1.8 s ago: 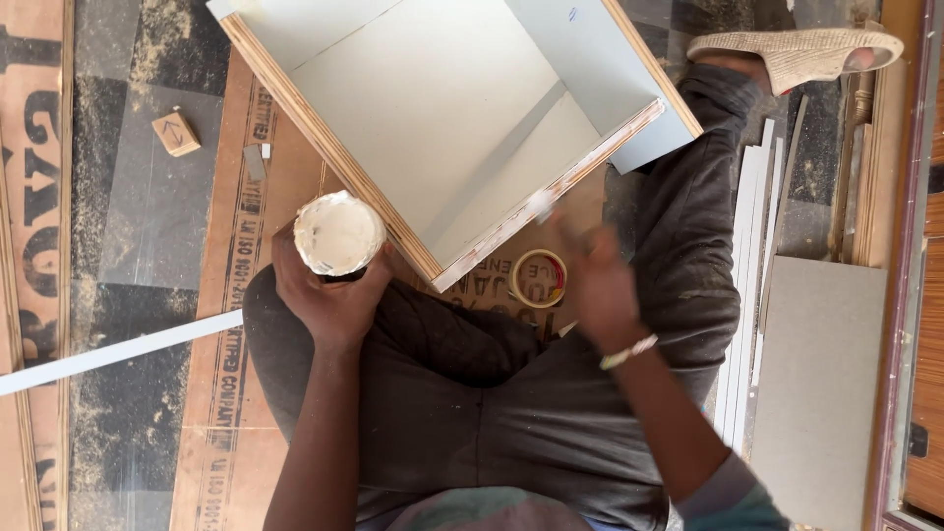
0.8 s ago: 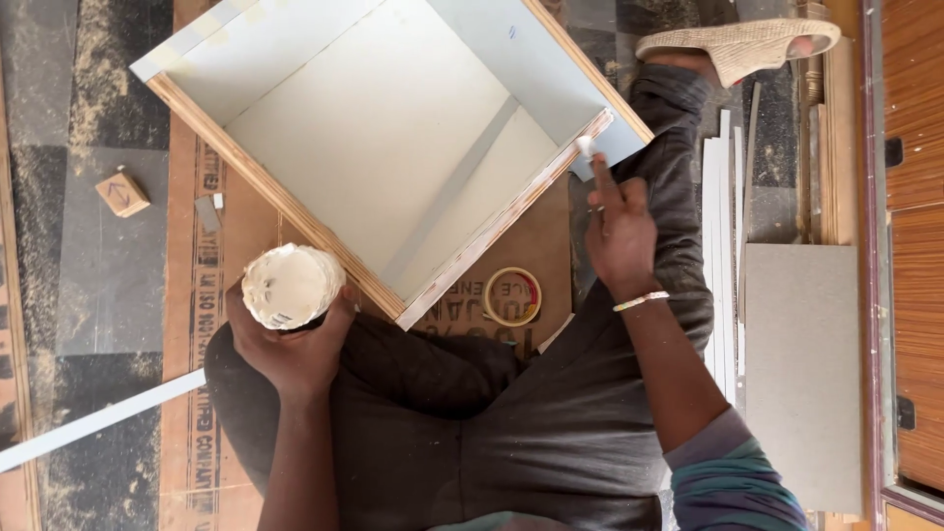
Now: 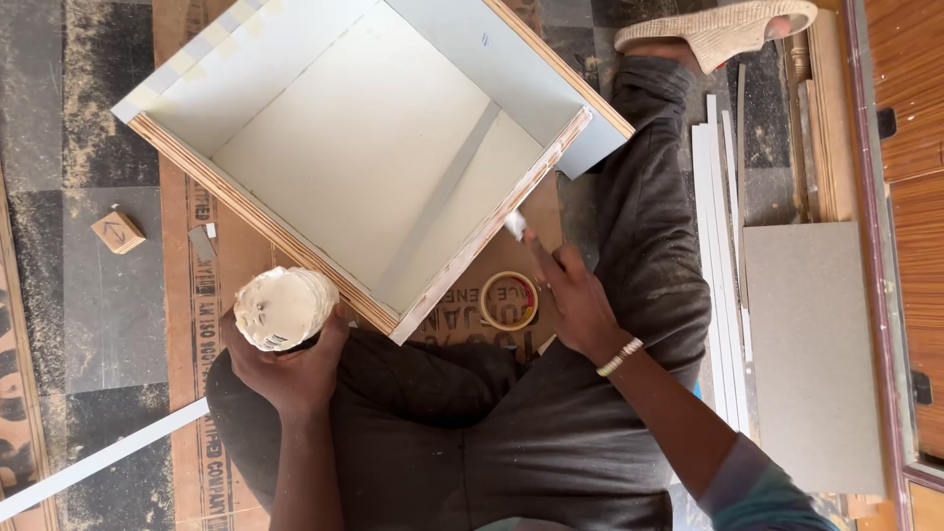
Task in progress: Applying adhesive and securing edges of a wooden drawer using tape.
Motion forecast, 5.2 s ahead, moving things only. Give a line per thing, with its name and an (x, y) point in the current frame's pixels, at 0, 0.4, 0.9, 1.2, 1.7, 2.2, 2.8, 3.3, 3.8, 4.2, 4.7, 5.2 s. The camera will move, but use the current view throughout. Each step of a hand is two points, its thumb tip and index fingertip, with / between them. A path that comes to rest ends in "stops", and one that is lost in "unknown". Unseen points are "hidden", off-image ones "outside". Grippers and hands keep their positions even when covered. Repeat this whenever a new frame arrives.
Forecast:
thin glue spreader: (522, 233) (529, 224) (570, 164) (495, 260) (502, 232) (505, 249) (523, 227) (425, 328) (459, 267) (458, 300) (486, 257) (547, 182)
left hand: (341, 306)/(265, 296) (337, 305)/(265, 291) (340, 304)/(269, 291) (343, 303)/(276, 288) (341, 303)/(271, 289) (341, 302)/(270, 290) (336, 304)/(265, 288) (332, 304)/(270, 285) (326, 308)/(267, 290) (325, 309)/(265, 293) (313, 316)/(248, 290) (324, 300)/(248, 283)
right hand: (545, 280)/(537, 230) (543, 249)/(538, 248) (593, 211)/(581, 168) (529, 298)/(506, 256) (544, 271)/(524, 226) (531, 282)/(502, 234) (557, 271)/(531, 229) (462, 362)/(436, 324) (485, 300)/(460, 263) (499, 337)/(477, 313) (501, 299)/(482, 251) (572, 236)/(557, 183)

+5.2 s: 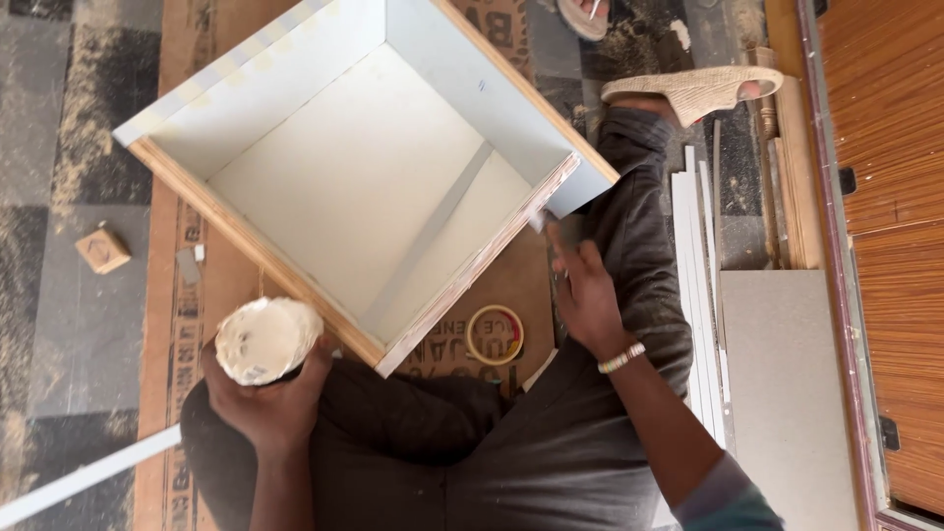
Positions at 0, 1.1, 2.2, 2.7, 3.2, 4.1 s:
cup of white adhesive: (268, 341) (281, 334) (284, 348) (113, 447) outside outside
thin glue spreader: (543, 224) (576, 170) (274, 355) (105, 521) outside hidden
white edge banding strip: (434, 229) (434, 229) (434, 229) (379, 260) (397, 188) (465, 302)
left hand: (323, 339)/(248, 321) (335, 331)/(259, 315) (324, 358)/(254, 330) (200, 423)/(96, 448) outside (349, 404)/(355, 388)
right hand: (566, 276)/(552, 225) (594, 217)/(583, 171) (308, 385)/(257, 363) (348, 253)/(388, 254) (355, 234)/(344, 230) (443, 364)/(389, 361)

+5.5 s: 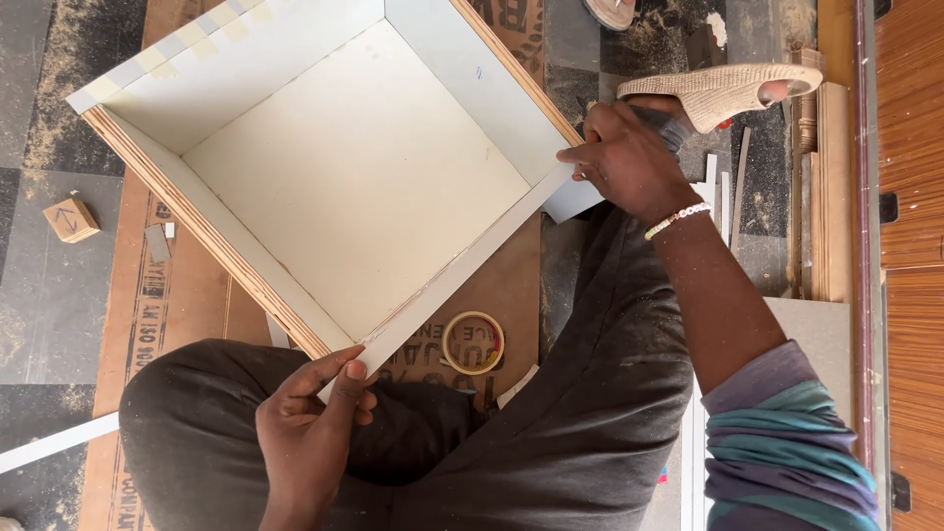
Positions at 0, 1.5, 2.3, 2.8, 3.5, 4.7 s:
white edge banding strip: (460, 268) (481, 259) (478, 267) (459, 279) (436, 286) (203, 59)
left hand: (357, 364)/(360, 351) (393, 349)/(382, 331) (392, 347)/(382, 328) (394, 352)/(381, 329) (269, 394)/(242, 369) (315, 318)/(204, 285)
right hand: (581, 179)/(563, 161) (591, 190)/(577, 158) (573, 216)/(550, 187) (560, 212)/(543, 195) (441, 331)/(409, 302) (500, 355)/(485, 319)

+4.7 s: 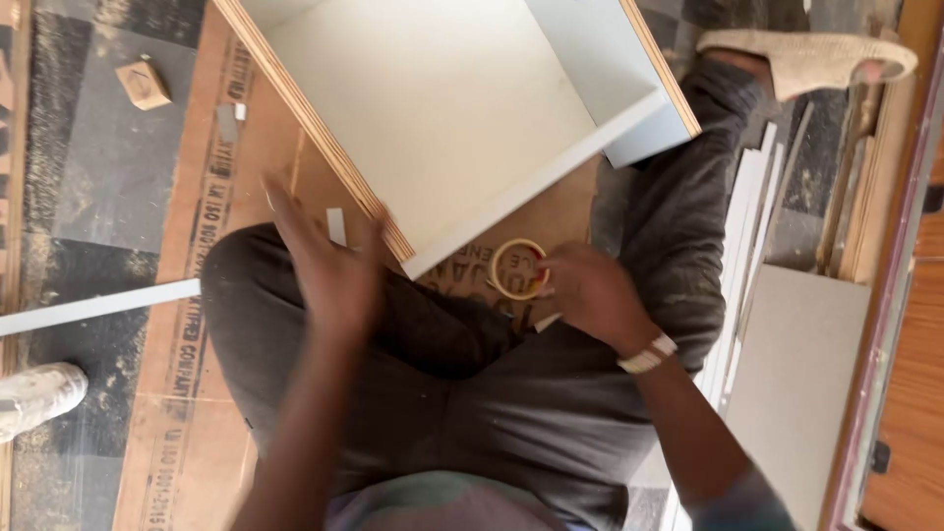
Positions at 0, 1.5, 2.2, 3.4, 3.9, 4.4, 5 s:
white wooden drawer: (450, 81) (499, 66) (468, 73) (488, 107) (494, 113) stops
masking tape roll: (519, 270) (519, 270) (519, 270) (608, 353) (403, 217) (372, 177) (354, 20)
left hand: (409, 219)/(306, 170) (579, 176)/(537, 152) (451, 236)/(428, 184) (528, 265)/(535, 246) (372, 215)/(384, 153) (337, 101)/(335, 105) outside
right hand: (555, 293)/(546, 257) (588, 240)/(592, 216) (591, 163)/(615, 127) (642, 365)/(603, 355) (423, 280)/(419, 236) (363, 192)/(393, 108) outside

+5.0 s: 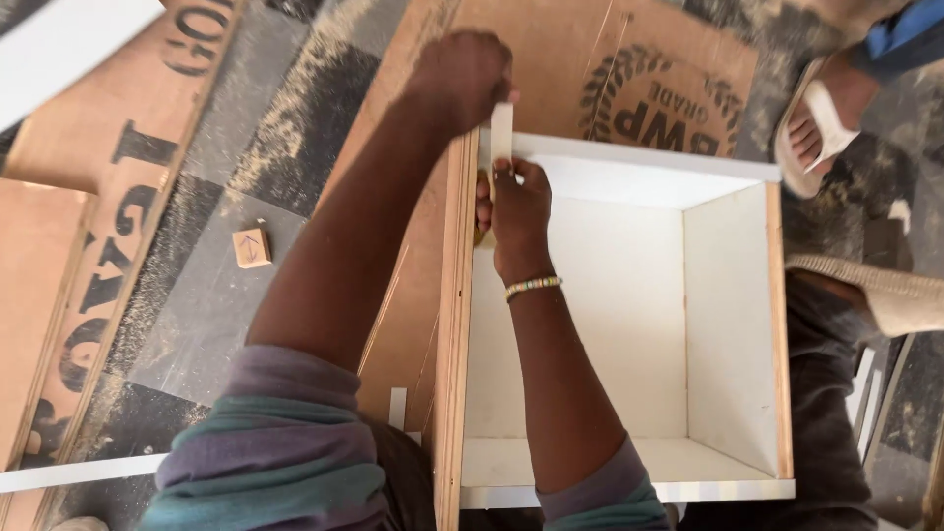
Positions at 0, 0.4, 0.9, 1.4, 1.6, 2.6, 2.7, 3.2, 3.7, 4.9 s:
masking tape roll: (481, 209) (483, 207) (479, 211) (481, 219) (484, 221) (599, 281) (618, 293) (552, 271) (537, 235) (526, 219)
left hand: (513, 95)/(494, 87) (505, 126)/(486, 102) (494, 125)/(505, 83) (508, 175)/(498, 156) (504, 167)/(496, 148) (482, 148)/(499, 130) (473, 154)/(488, 130) (456, 148)/(468, 136) (563, 192)/(536, 166) (552, 132)/(530, 114)
right hand: (497, 163)/(493, 168) (497, 161)/(492, 174) (495, 166)/(493, 178) (495, 178)/(500, 183) (502, 170)/(502, 184) (582, 262)/(588, 267) (604, 278)/(603, 286) (546, 264)/(598, 203) (544, 226)/(604, 170) (551, 171)/(550, 192)

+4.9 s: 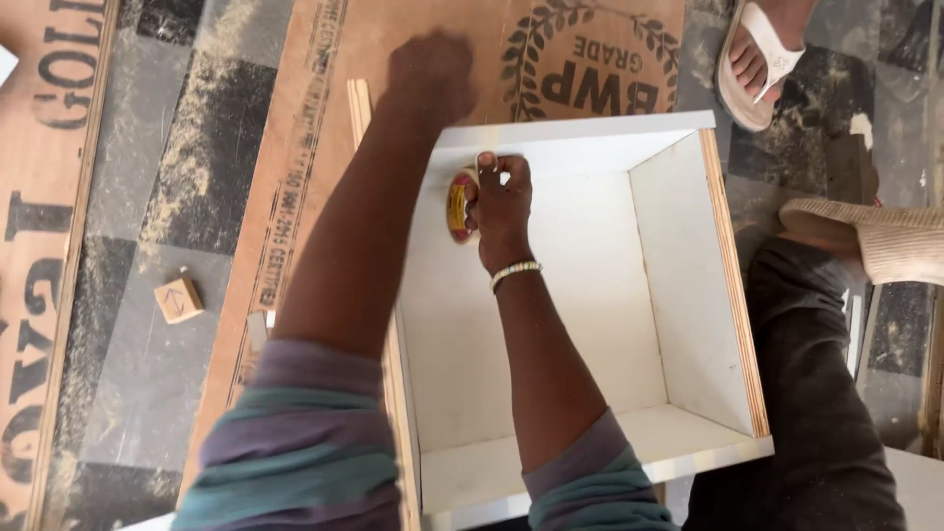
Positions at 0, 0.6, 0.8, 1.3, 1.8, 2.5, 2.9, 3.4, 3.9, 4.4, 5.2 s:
masking tape roll: (465, 207) (470, 214) (471, 216) (469, 205) (605, 227) (590, 247) (554, 210) (537, 191) (523, 206) (509, 207) (602, 211)
left hand: (480, 103)/(455, 88) (507, 146)/(484, 129) (499, 150)/(480, 133) (489, 151)/(462, 129) (468, 167)/(460, 120) (507, 139)/(480, 107) (539, 110)/(517, 108) (559, 77)/(528, 79) (525, 123)/(506, 111) (546, 150)/(523, 124) (599, 139)/(585, 106)
right hand: (483, 149)/(488, 170) (495, 156)/(490, 165) (503, 154)/(481, 162) (471, 175)/(476, 178) (588, 214)/(604, 210) (578, 249)/(588, 224) (549, 210)/(627, 147) (565, 151)/(568, 133) (545, 150)/(548, 167) (539, 146)/(535, 161) (592, 217)/(602, 195)

